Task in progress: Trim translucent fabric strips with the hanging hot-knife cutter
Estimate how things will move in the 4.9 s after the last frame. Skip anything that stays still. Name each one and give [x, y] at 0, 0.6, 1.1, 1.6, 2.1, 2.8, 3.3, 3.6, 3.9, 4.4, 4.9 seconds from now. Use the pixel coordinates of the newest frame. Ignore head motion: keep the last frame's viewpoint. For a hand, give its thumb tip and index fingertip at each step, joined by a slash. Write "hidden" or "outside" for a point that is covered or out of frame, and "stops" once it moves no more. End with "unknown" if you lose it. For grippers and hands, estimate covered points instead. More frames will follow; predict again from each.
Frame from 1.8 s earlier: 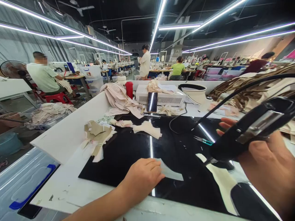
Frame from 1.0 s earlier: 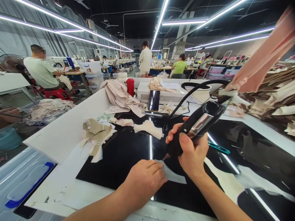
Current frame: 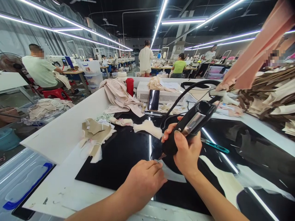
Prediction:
black hot-knife cutter: [189, 127] [210, 128] [243, 143] [246, 145] [246, 148] [193, 141] [172, 141] [171, 142] [174, 145] [205, 137] [198, 133]
translucent fabric piece: [168, 172] [169, 173] [168, 172] [168, 172] [167, 171] [158, 173] [151, 176] [151, 177] [151, 178] [158, 173] [161, 174]
left hand: [167, 176]/[163, 177] [170, 185]/[166, 175] [168, 184]/[166, 175] [167, 183]/[166, 175] [168, 182]/[166, 174] [139, 176]/[142, 171] [134, 170]/[139, 170] [135, 170]/[140, 171] [136, 171]/[141, 171] [144, 173]/[150, 176] [153, 186]/[162, 166]
right hand: [173, 129]/[180, 120] [189, 130]/[194, 121] [217, 144]/[219, 137] [221, 147]/[224, 136] [221, 150]/[223, 137] [170, 148]/[176, 137] [154, 147]/[161, 135] [156, 148]/[161, 136] [155, 152]/[162, 138] [177, 144]/[185, 132] [173, 136]/[184, 128]

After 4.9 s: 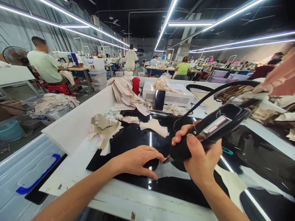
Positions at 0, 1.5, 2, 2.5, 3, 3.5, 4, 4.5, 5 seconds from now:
black hot-knife cutter: [210, 131] [203, 141] [221, 136] [221, 137] [210, 134] [208, 134] [210, 140] [219, 149] [237, 140]
translucent fabric piece: [168, 169] [164, 174] [162, 165] [157, 163] [156, 166] [157, 169] [157, 169] [157, 171] [166, 162]
left hand: [159, 180]/[168, 163] [161, 195]/[169, 163] [157, 182]/[156, 172] [149, 151]/[151, 150] [164, 191]/[165, 164] [164, 191]/[167, 164] [164, 192]/[167, 165] [164, 191]/[169, 164] [159, 166]/[160, 169]
right hand: [185, 133]/[194, 126] [178, 148]/[185, 135] [195, 137]/[203, 130] [194, 136]/[204, 130] [185, 135]/[195, 131] [184, 135]/[193, 133] [185, 142]/[194, 135] [190, 151]/[198, 142] [208, 138]/[220, 134]

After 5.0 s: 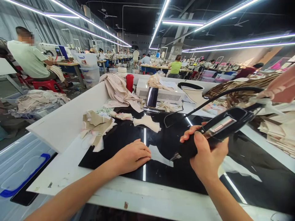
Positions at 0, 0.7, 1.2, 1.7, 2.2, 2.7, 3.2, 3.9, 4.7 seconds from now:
black hot-knife cutter: [216, 130] [202, 132] [201, 132] [202, 132] [201, 137] [195, 141] [203, 137] [213, 131] [216, 128]
translucent fabric piece: [157, 155] [154, 160] [154, 160] [156, 158] [154, 159] [152, 162] [154, 160] stops
left hand: [150, 159]/[152, 162] [150, 166]/[155, 165] [150, 166]/[155, 165] [150, 172]/[157, 165] [152, 178]/[157, 166] [152, 181]/[156, 166] [153, 181]/[158, 167] [154, 178]/[160, 162] [153, 176]/[160, 161]
right hand: [192, 130]/[203, 127] [177, 135]/[186, 128] [179, 135]/[187, 129] [181, 132]/[192, 127] [176, 137]/[186, 131] [171, 143]/[182, 135] [178, 137]/[188, 131] [191, 128]/[201, 127] [195, 126]/[204, 125]

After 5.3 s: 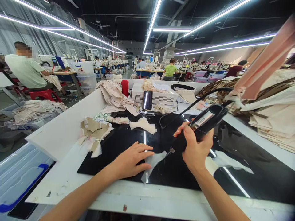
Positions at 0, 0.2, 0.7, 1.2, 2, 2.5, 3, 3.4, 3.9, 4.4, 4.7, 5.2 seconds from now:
black hot-knife cutter: [200, 126] [201, 124] [210, 121] [229, 122] stops
translucent fabric piece: [153, 161] [152, 161] [148, 159] [153, 162] [144, 135] [143, 124] hidden hidden hidden hidden hidden hidden
translucent fabric strip: hidden hidden hidden hidden hidden hidden hidden hidden hidden hidden [203, 164] [209, 154]
left hand: [150, 168]/[155, 156] [146, 158]/[149, 151] [145, 153]/[145, 156] [151, 155]/[148, 156] [142, 135]/[138, 130] [143, 122]/[141, 122] [138, 121]/[139, 122] [156, 145]/[157, 147] [189, 177]/[192, 179] [198, 181]/[199, 176] [197, 181]/[197, 177] [200, 182]/[199, 171]
right hand: [183, 124]/[192, 125] [186, 125]/[193, 123] [205, 130]/[217, 119] [161, 153]/[155, 145] [150, 134]/[148, 138] [146, 124]/[147, 126] [143, 139]/[142, 139] [204, 173]/[199, 176] [206, 172]/[200, 175] [210, 171]/[204, 176] [217, 165]/[213, 173] [227, 149]/[216, 154]

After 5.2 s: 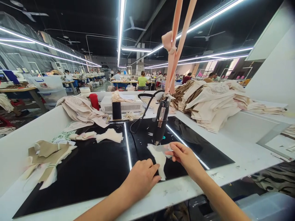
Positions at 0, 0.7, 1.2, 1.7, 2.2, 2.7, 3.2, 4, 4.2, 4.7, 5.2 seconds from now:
translucent fabric strip: [162, 150] [159, 170] [127, 186] [108, 188] [105, 186] [108, 173] [110, 170] stops
left hand: [160, 178]/[159, 167] [147, 156]/[153, 166] [130, 173]/[127, 177] [111, 175]/[108, 178] [109, 172]/[106, 174] [110, 163]/[112, 165] [108, 159]/[109, 158] stops
right hand: [169, 142]/[168, 148] [174, 166]/[162, 173] unknown

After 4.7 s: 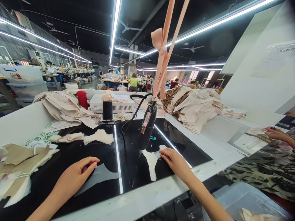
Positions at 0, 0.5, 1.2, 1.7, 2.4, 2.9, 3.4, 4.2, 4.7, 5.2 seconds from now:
translucent fabric strip: hidden hidden [169, 147] [179, 143] [179, 147] [182, 145] [181, 164] [135, 180] [116, 189] [107, 192]
translucent fabric strip: hidden hidden hidden hidden [176, 159] [174, 158] [136, 160] [122, 152] stops
left hand: [97, 163]/[98, 162] [96, 163]/[98, 163] [96, 163]/[98, 163] [96, 163]/[98, 162] [97, 161]/[97, 160] [168, 174]/[164, 158] [135, 157]/[137, 160] [132, 180]/[131, 177] [113, 179]/[107, 189] [95, 182]/[86, 194]
right hand: [162, 154]/[158, 155] [162, 152]/[159, 154] [173, 139]/[172, 144] [182, 135]/[178, 136] [179, 134]/[177, 138] [183, 133]/[178, 137] [180, 143]/[174, 150] [131, 166]/[132, 176] [125, 175]/[122, 183] unknown

